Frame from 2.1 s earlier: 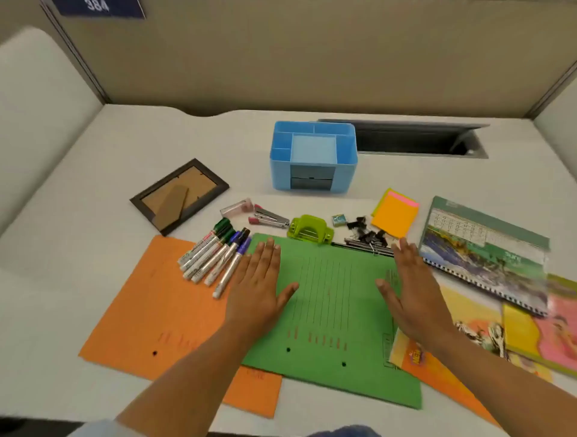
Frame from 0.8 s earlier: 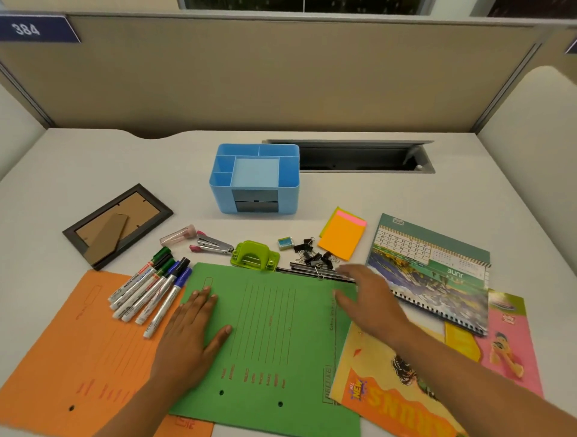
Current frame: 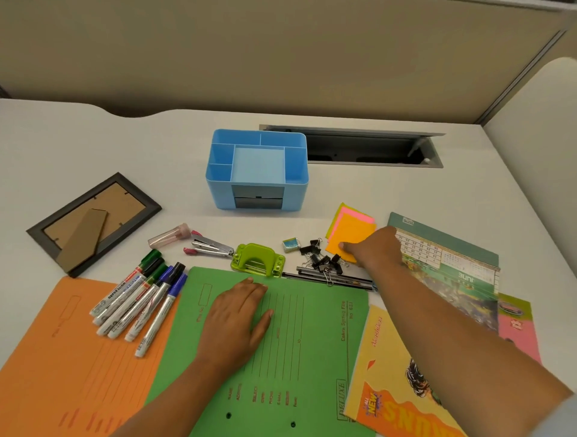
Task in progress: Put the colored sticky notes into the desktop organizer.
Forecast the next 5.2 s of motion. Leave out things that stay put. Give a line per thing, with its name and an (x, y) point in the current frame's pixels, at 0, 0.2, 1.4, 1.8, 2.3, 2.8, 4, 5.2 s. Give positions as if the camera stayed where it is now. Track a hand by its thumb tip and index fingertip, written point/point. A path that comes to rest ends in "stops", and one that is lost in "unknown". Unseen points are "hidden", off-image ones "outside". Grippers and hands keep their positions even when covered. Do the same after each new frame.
orange sticky note pad: (349, 236) (352, 234) (283, 129) (277, 143) stops
pink sticky note pad: (358, 215) (358, 215) (358, 215) (358, 215) (358, 215) (347, 229) (348, 193) (284, 143)
right hand: (339, 242)/(381, 236) (352, 246)/(380, 239) (299, 112)/(290, 114) (293, 138)/(280, 138) (350, 195)/(347, 188) (346, 254)/(356, 225) (364, 185)/(362, 184) (311, 147)/(299, 132)

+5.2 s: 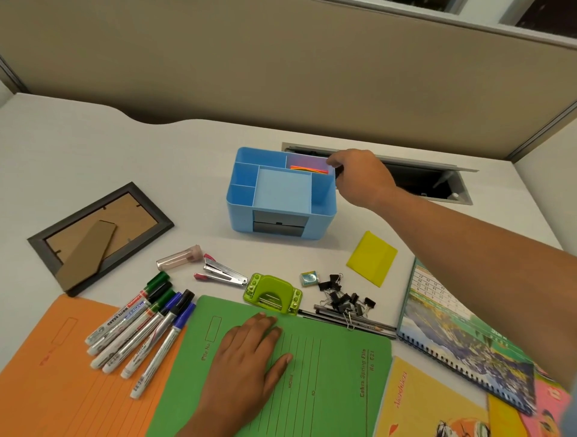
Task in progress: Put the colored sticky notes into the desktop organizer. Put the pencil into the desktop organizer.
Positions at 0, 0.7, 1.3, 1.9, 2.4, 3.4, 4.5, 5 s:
yellow-green sticky note pad: (372, 258) (372, 258) (385, 241) (337, 140) (315, 159) (309, 167) stops
left hand: (288, 357)/(279, 338) (286, 357)/(275, 336) (288, 356)/(277, 335) (289, 359)/(278, 338) (289, 359)/(280, 337) (287, 354)/(277, 334) (283, 369)/(272, 339) (285, 369)/(275, 338)
right hand: (341, 175)/(328, 158) (369, 280)/(386, 246) (397, 226)/(394, 222) (365, 125)/(355, 124) (334, 154)/(326, 148) (359, 275)/(359, 260) (401, 338)/(391, 332) (397, 340)/(396, 338)

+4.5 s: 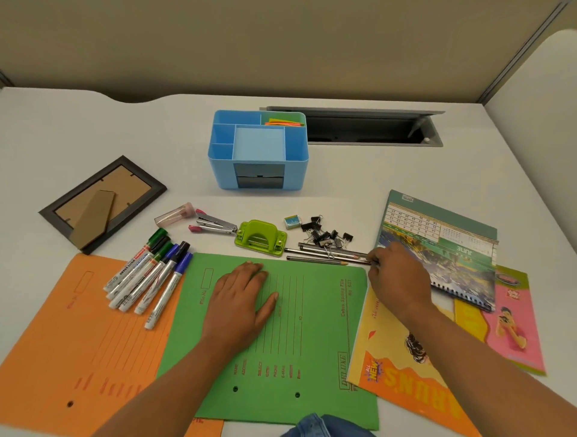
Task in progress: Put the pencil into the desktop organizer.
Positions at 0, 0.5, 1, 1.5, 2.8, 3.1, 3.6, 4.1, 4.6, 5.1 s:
grey striped pencil: (327, 255) (329, 256) (322, 234) (222, 118) (213, 134) stops
grey striped pencil: (317, 260) (317, 260) (317, 260) (317, 260) (317, 260) (317, 260) (315, 255) (317, 250) (265, 194) (191, 119)
left hand: (273, 293)/(264, 274) (275, 292)/(266, 273) (325, 249)/(327, 215) (208, 112)/(205, 95) (217, 154)/(195, 122) (238, 220)/(212, 183) (267, 259)/(253, 229) (300, 257)/(304, 230) (276, 193)/(280, 186) (182, 114)/(182, 106)
right hand: (375, 261)/(368, 258) (371, 260)/(369, 259) (338, 240)/(336, 234) (315, 217)/(323, 215) (359, 243)/(353, 239) (355, 256)/(348, 253) (345, 265)/(338, 261) (328, 247)/(320, 242) (310, 221)/(310, 204) (336, 237)/(336, 227)

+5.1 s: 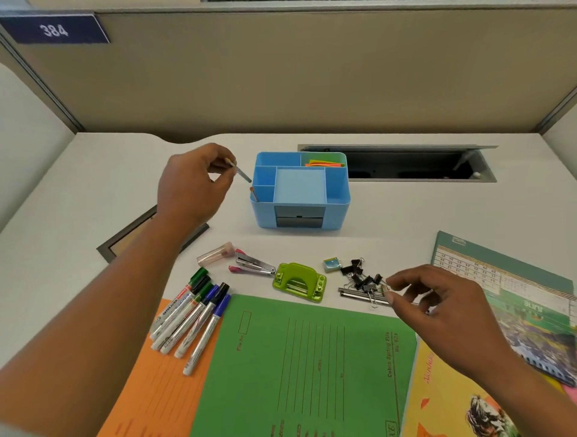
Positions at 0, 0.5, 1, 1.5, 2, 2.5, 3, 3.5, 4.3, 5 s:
grey striped pencil: (239, 171) (275, 195) stops
grey striped pencil: (366, 298) (366, 298) (366, 298) (377, 304) (376, 306) (372, 293) (258, 160) (260, 197) (263, 200) (263, 200)
dark striped pencil: (365, 294) (365, 294) (365, 294) (365, 294) (365, 294) (365, 294) (365, 294) (365, 294) (379, 295) (374, 308)
left hand: (231, 167)/(231, 159) (253, 199)/(256, 191) (268, 240)/(260, 223) (306, 313)/(299, 292) (333, 308)/(333, 289) (365, 289)/(369, 282) (243, 151)/(249, 145) (258, 194)/(258, 188) (293, 294)/(285, 281) (307, 305)/(300, 292)
right hand: (387, 298)/(388, 289) (391, 295)/(392, 286) (404, 295)/(397, 289) (403, 304)/(400, 308) (403, 313)/(404, 308) (373, 298)/(373, 292) (387, 313)/(391, 307) (393, 303)/(402, 304) (419, 299)/(413, 292) (408, 307)/(403, 304)

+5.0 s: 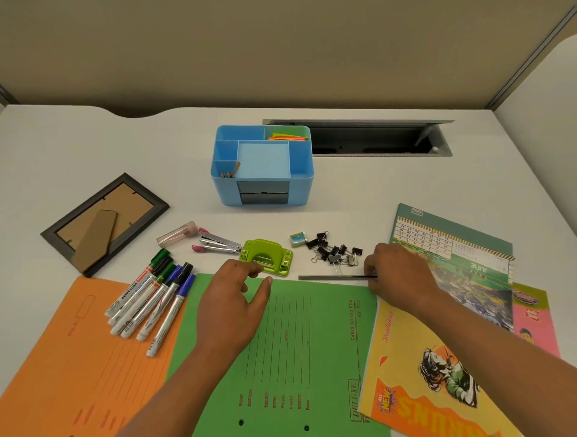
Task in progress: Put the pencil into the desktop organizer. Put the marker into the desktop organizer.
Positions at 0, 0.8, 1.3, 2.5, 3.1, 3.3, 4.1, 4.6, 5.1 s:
dark striped pencil: (337, 278) (306, 249) (141, 100) (218, 165) stops
blue-capped white marker: (170, 315) (170, 315) (170, 315) (170, 315) (170, 315) (170, 315) (170, 315) (159, 316) (221, 297)
left hand: (270, 278)/(264, 266) (275, 246)/(276, 226) (79, 77)/(73, 48) (220, 167)/(218, 150) (242, 265)/(233, 254) (253, 299)/(247, 290) (188, 295)/(182, 295) (172, 317)/(168, 316) (229, 308)/(230, 302)
right hand: (369, 275)/(365, 272) (341, 269)/(342, 263) (340, 293)/(342, 282) (352, 291)/(354, 287) (348, 303)/(353, 306) (346, 308)/(356, 315) (345, 310)/(354, 317) (344, 310)/(353, 319) (275, 278)/(271, 248)

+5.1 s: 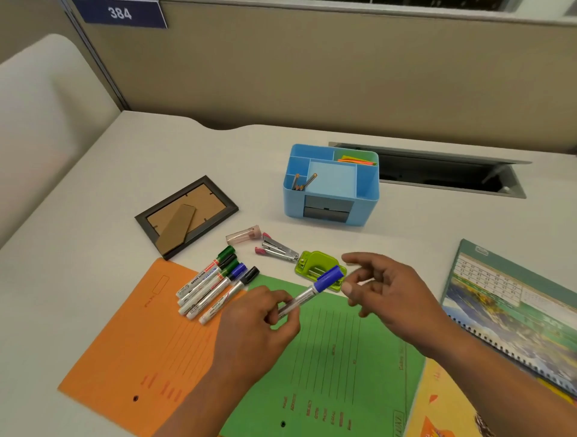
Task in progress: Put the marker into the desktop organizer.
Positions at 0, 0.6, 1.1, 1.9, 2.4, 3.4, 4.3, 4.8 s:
blue-capped white marker: (308, 292) (392, 171) (373, 185) (362, 191) stops
black-capped white marker: (229, 295) (229, 295) (229, 295) (244, 276) (266, 274) (397, 171) (372, 192) (372, 192)
left hand: (296, 308)/(296, 303) (273, 266)/(268, 248) (251, 275)/(243, 264) (252, 275)/(245, 278) (274, 274)/(271, 269) (275, 278)/(276, 262) (250, 277)/(248, 263) (221, 285)/(221, 280)
right hand: (343, 287)/(341, 259) (411, 168)/(407, 153) (380, 182)/(374, 168) (393, 211)/(396, 206) (343, 271)/(338, 258) (402, 173)/(403, 159) (381, 205)/(385, 183) (367, 305)/(364, 294)

